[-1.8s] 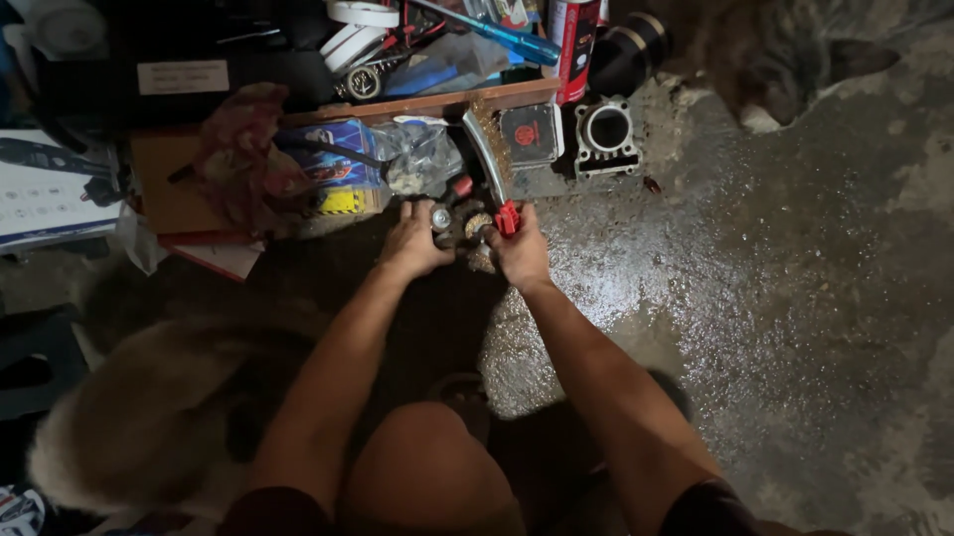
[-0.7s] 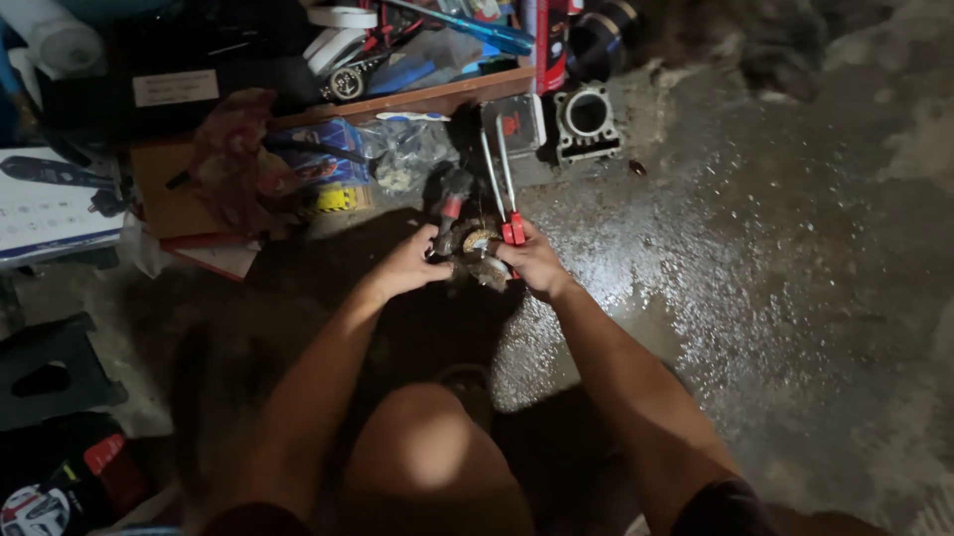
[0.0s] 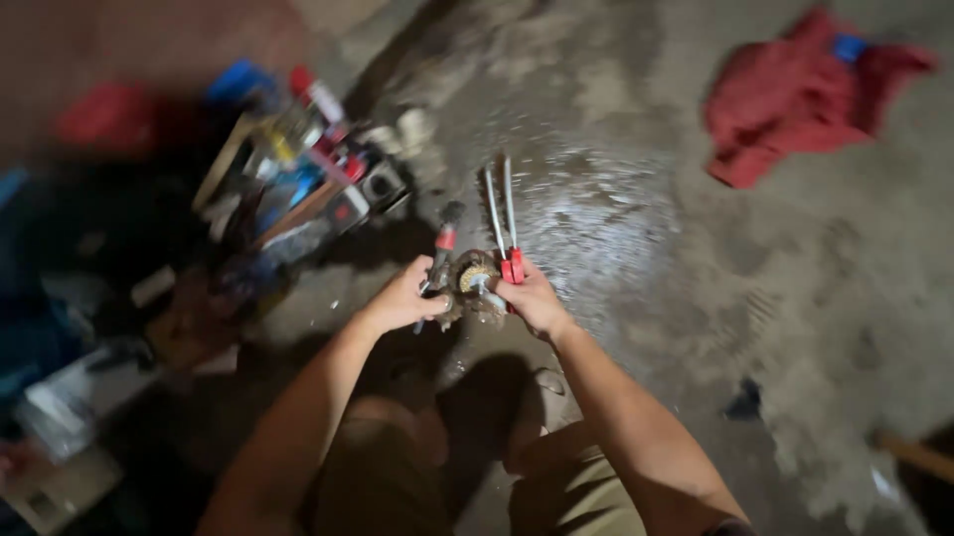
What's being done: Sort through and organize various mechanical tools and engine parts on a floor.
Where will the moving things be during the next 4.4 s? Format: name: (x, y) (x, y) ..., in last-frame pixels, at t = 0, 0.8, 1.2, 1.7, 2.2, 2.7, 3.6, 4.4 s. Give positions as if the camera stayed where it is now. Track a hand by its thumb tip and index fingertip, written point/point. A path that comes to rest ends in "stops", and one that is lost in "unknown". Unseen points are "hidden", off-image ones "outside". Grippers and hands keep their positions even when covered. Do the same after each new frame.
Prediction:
red-banded metal tool with small metal parts: (441, 264) (678, 208) (675, 142) (681, 97) (721, 105) (697, 87) stops
bunch of red-handled wire brushes and wire wheels: (499, 266) (923, 244) (946, 175) (914, 143) (871, 124) (851, 100) hidden hidden
left hand: (449, 300)/(442, 274) (811, 239)/(809, 204) (858, 121)/(840, 102) (846, 89)/(823, 61) (851, 92)/(853, 65) (818, 85)/(812, 75) (619, 305)/(588, 285) outside
right hand: (489, 280)/(491, 259) (907, 249)/(902, 221) (934, 177)/(931, 167) (906, 141)/(904, 139) (876, 118)/(864, 125) (851, 131)/(845, 134) (760, 190)/(718, 179) outside

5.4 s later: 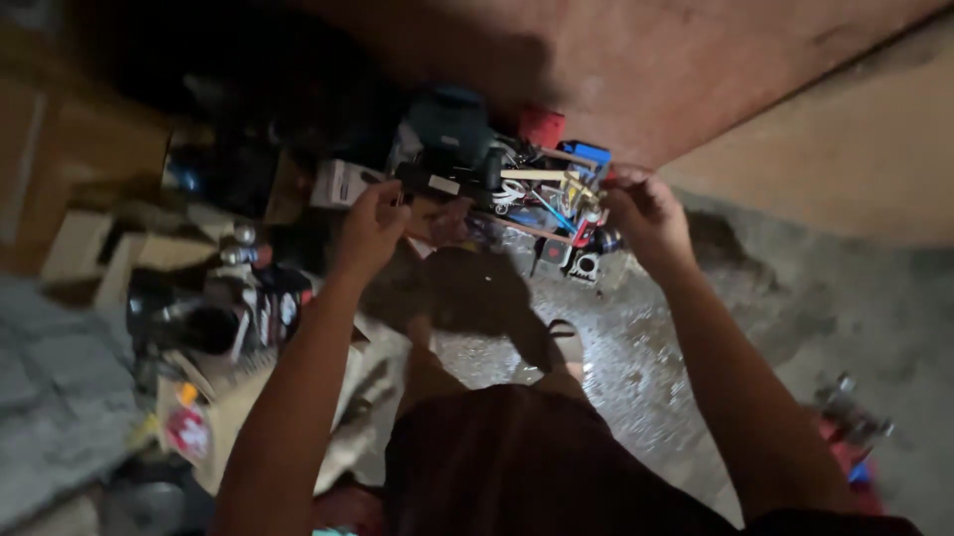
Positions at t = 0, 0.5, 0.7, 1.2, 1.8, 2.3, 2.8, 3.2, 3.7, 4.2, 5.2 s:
long black case with white label: (443, 185) (443, 185) (443, 185) (453, 180) (451, 179) (485, 133) (534, 111) (536, 111) (555, 103) (600, 201) outside
teal plastic tool case: (446, 127) (446, 127) (446, 127) (446, 127) (446, 127) (446, 127) (449, 112) (449, 117) (457, 120) (504, 142) (712, 466)
red plastic tool case: (540, 127) (540, 127) (540, 127) (540, 127) (540, 127) (540, 127) (545, 91) (549, 94) (575, 77) (637, 175) outside
left hand: (406, 212)/(396, 187) (420, 125)/(409, 143) (440, 130)/(437, 126) (434, 188)/(445, 170) (436, 194)/(444, 166) (476, 156)/(476, 111) (455, 100)/(451, 85) (457, 114)/(453, 108) (473, 116)/(462, 115) (503, 147)/(501, 131) (739, 520)/(752, 502)
right hand: (616, 196)/(615, 174) (579, 165)/(583, 149) (554, 146)/(558, 132) (505, 128)/(511, 109) (489, 122)/(495, 97) (481, 156)/(485, 107) (534, 139)/(547, 103) (536, 141)/(546, 97) (552, 139)/(566, 82) (576, 242)/(628, 197) outside

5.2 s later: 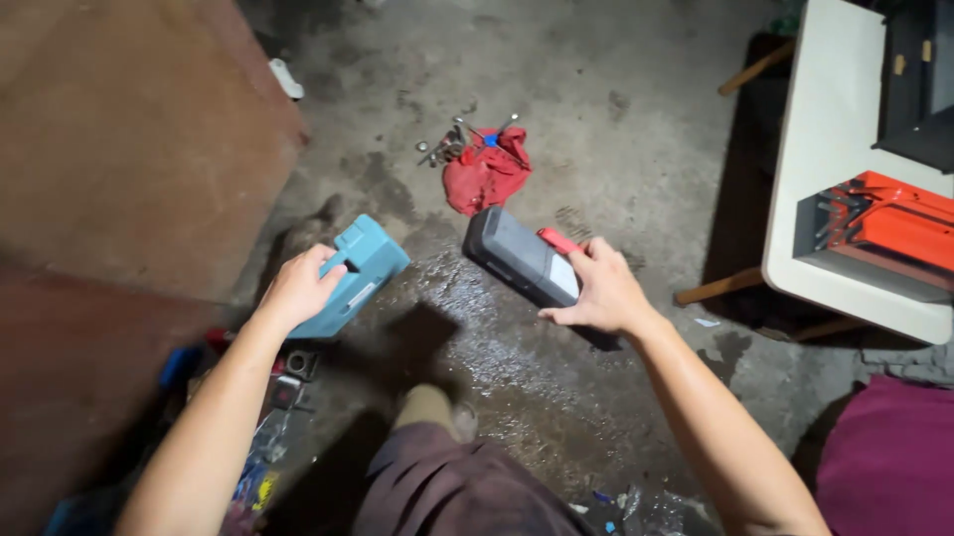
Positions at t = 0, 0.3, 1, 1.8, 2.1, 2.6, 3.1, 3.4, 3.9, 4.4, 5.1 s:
long black case with white label: (547, 278) (612, 268) (664, 206) (611, 156) (590, 172) (569, 173) (576, 153) (607, 166) (618, 200) (565, 222) (557, 200)
teal plastic tool case: (352, 277) (436, 208) (550, 38) (558, 31) (559, 51) (544, 100) (549, 98) (544, 108) (548, 102) (535, 106) (549, 74)
red plastic tool case: (559, 241) (655, 191) (727, 69) (633, 27) (608, 64) (588, 81) (583, 112) (588, 130) (585, 153) (571, 127) (567, 105)
left hand: (341, 268)/(332, 257) (413, 221)/(406, 209) (503, 93)/(496, 87) (533, 83)/(529, 77) (533, 101)/(537, 81) (529, 132)/(532, 123) (532, 127)/(533, 111) (524, 133)/(530, 123) (533, 126)/(540, 127) (530, 125)/(530, 127) (541, 113)/(537, 110)
right hand: (546, 319)/(556, 244) (628, 276)/(642, 203) (701, 158)/(713, 122) (648, 82)/(639, 57) (618, 112)/(610, 91) (596, 124)/(587, 105) (591, 122)/(587, 104) (606, 130)/(606, 124) (611, 161)/(615, 159) (581, 165)/(568, 151) (566, 134)/(563, 119)

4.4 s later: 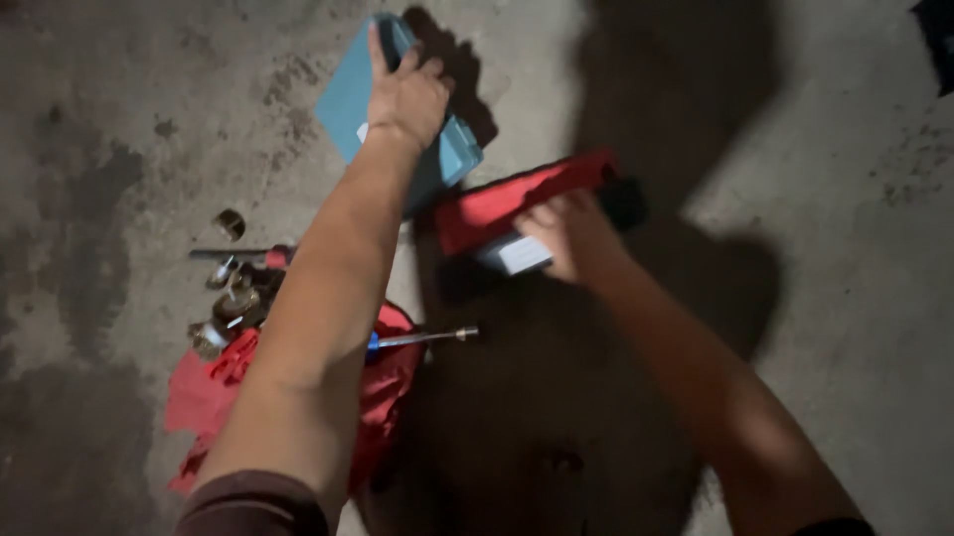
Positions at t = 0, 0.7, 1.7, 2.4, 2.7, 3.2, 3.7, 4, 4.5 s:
long black case with white label: (534, 249) (523, 213) hidden hidden hidden hidden hidden outside outside
teal plastic tool case: (400, 116) (389, 117) (316, 138) stops
red plastic tool case: (522, 201) (494, 193) (425, 169) stops
left hand: (437, 91)/(445, 86) (421, 146)/(413, 118) unknown
right hand: (548, 264)/(523, 220) (500, 228)/(504, 157) unknown

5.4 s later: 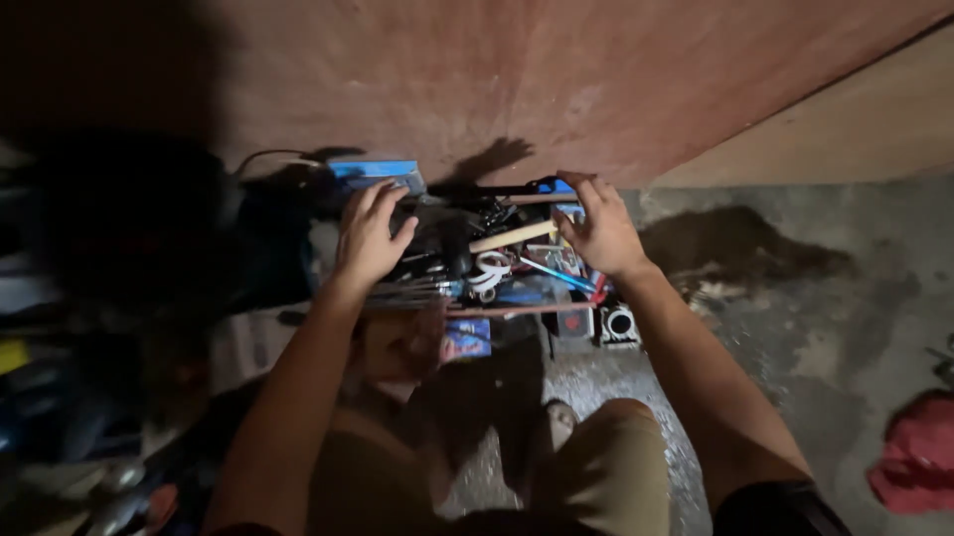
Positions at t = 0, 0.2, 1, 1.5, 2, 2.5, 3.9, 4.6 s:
Flyman tap and die set box: (376, 176) (376, 176) (348, 182) (352, 204) (392, 179) (427, 246) (656, 377) (556, 341)
small blue plastic case with handle: (559, 188) (559, 188) (585, 193) (546, 185) (500, 257) (481, 266) (718, 445) (610, 374)
left hand: (413, 221)/(403, 191) (415, 201)/(404, 166) (378, 188)/(390, 166) (353, 201)/(353, 189) (365, 181)/(355, 154) (405, 238)/(400, 211) (647, 479)/(631, 445) (462, 396)/(464, 381)
right hand: (558, 216)/(564, 176) (551, 202)/(549, 170) (565, 194)/(562, 187) (546, 196)/(545, 170) (469, 226)/(475, 207) (422, 278)/(422, 236) outside (742, 523)/(648, 427)

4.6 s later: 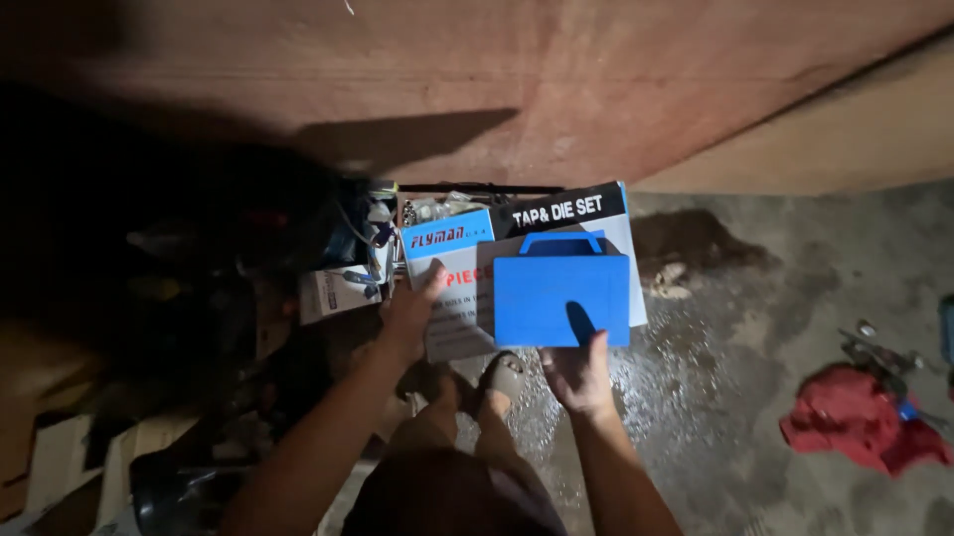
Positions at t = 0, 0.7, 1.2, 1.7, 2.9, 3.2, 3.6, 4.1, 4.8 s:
Flyman tap and die set box: (522, 272) (474, 222) (440, 221) (435, 219) (475, 237) (521, 296) (616, 401) outside outside
small blue plastic case with handle: (562, 296) (505, 239) (470, 232) (463, 228) (501, 251) (548, 314) (637, 432) outside outside
yellow and grey tool package: hidden hidden (322, 167) (324, 172) (369, 142) (433, 225) (556, 369) outside outside
left hand: (440, 274)/(441, 270) (339, 169)/(342, 159) (317, 170)/(318, 160) (317, 187)/(316, 168) (344, 151)/(348, 144) (403, 201)/(400, 196) (522, 329)/(530, 313) outside outside
right hand: (609, 338)/(567, 297) (514, 248)/(511, 231) (484, 237)/(482, 227) (476, 236)/(472, 228) (517, 262)/(512, 248) (568, 332)/(566, 309) (652, 469)/(642, 434) outside outside

